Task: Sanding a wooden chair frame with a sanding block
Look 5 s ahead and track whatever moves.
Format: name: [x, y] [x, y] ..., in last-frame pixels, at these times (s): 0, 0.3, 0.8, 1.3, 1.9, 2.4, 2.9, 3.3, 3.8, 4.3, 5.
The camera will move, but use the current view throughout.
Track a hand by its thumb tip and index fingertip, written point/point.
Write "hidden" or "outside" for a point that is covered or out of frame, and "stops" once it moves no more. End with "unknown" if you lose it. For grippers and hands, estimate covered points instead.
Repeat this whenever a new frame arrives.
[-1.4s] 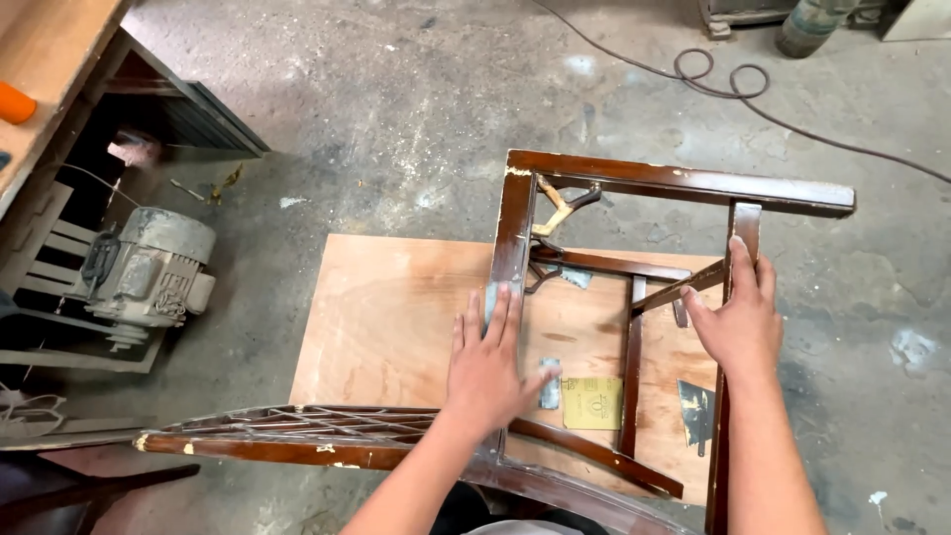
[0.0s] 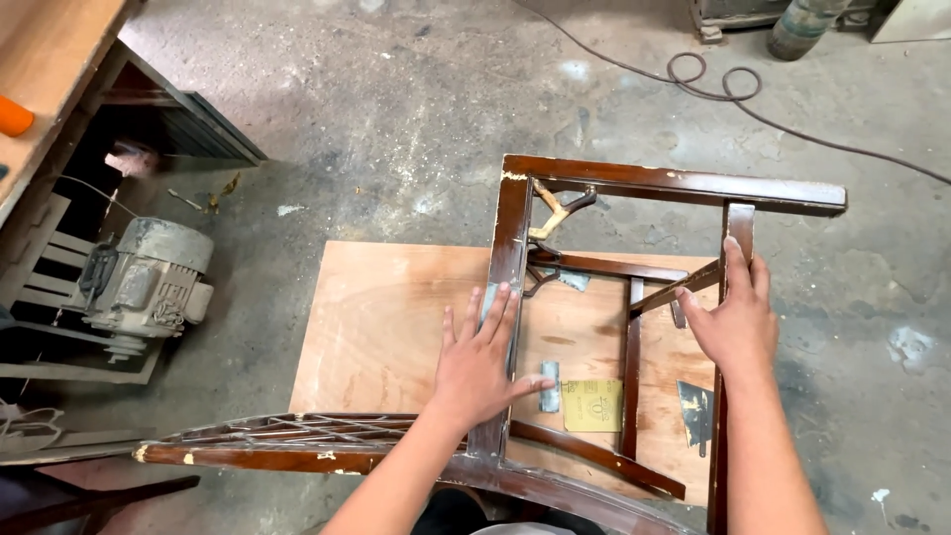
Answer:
gray-blue sanding block: [499, 318] [503, 309] [506, 308] [501, 310] [505, 305] [503, 308] [476, 313] [494, 348] [497, 329] [504, 292] [509, 278]
left hand: [555, 381]/[514, 294] [565, 308]/[515, 236] [555, 314]/[517, 246] [553, 307]/[519, 236] [535, 367]/[515, 307] [520, 342]/[522, 297] [489, 367]/[484, 290] [542, 394]/[504, 314] [560, 397]/[510, 304] [569, 353]/[517, 266] [570, 344]/[521, 254]

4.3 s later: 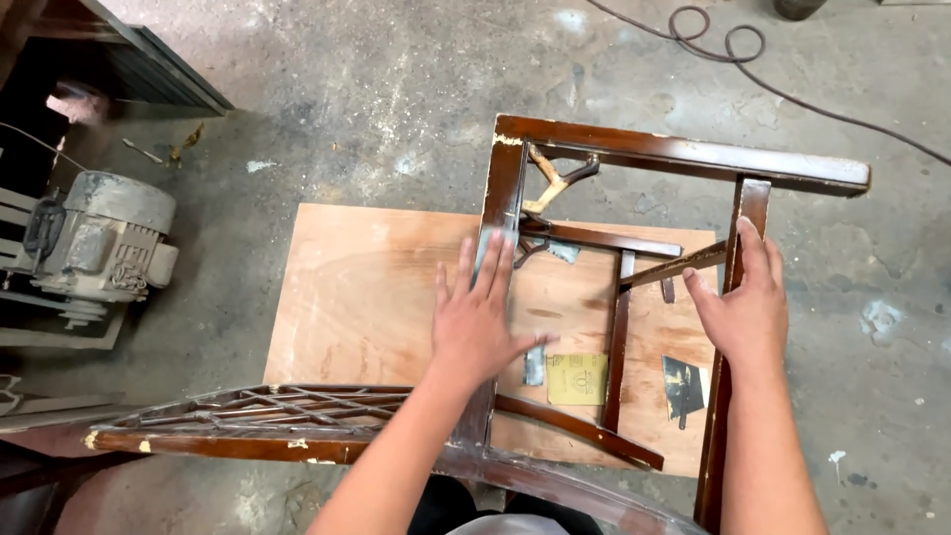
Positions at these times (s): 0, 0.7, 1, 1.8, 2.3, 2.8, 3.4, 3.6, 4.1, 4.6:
gray-blue sanding block: [492, 269] [497, 254] [497, 260] [493, 274] [498, 272] [489, 311] [489, 268] [485, 345] [481, 359] [490, 371]
left hand: [560, 336]/[507, 241] [561, 327]/[512, 227] [560, 330]/[512, 234] [559, 330]/[503, 243] [562, 336]/[510, 242] [548, 379]/[504, 281] [551, 332]/[503, 238] [544, 423]/[504, 316] [517, 406]/[496, 324] [532, 425]/[499, 332]
right hand: [691, 275]/[741, 221] [691, 276]/[741, 221] [690, 275]/[742, 222] [685, 274]/[742, 225] [688, 274]/[743, 224] [688, 273]/[744, 225] [688, 277]/[743, 227] [692, 271]/[743, 223] [723, 325]/[747, 309] [738, 357]/[753, 380]

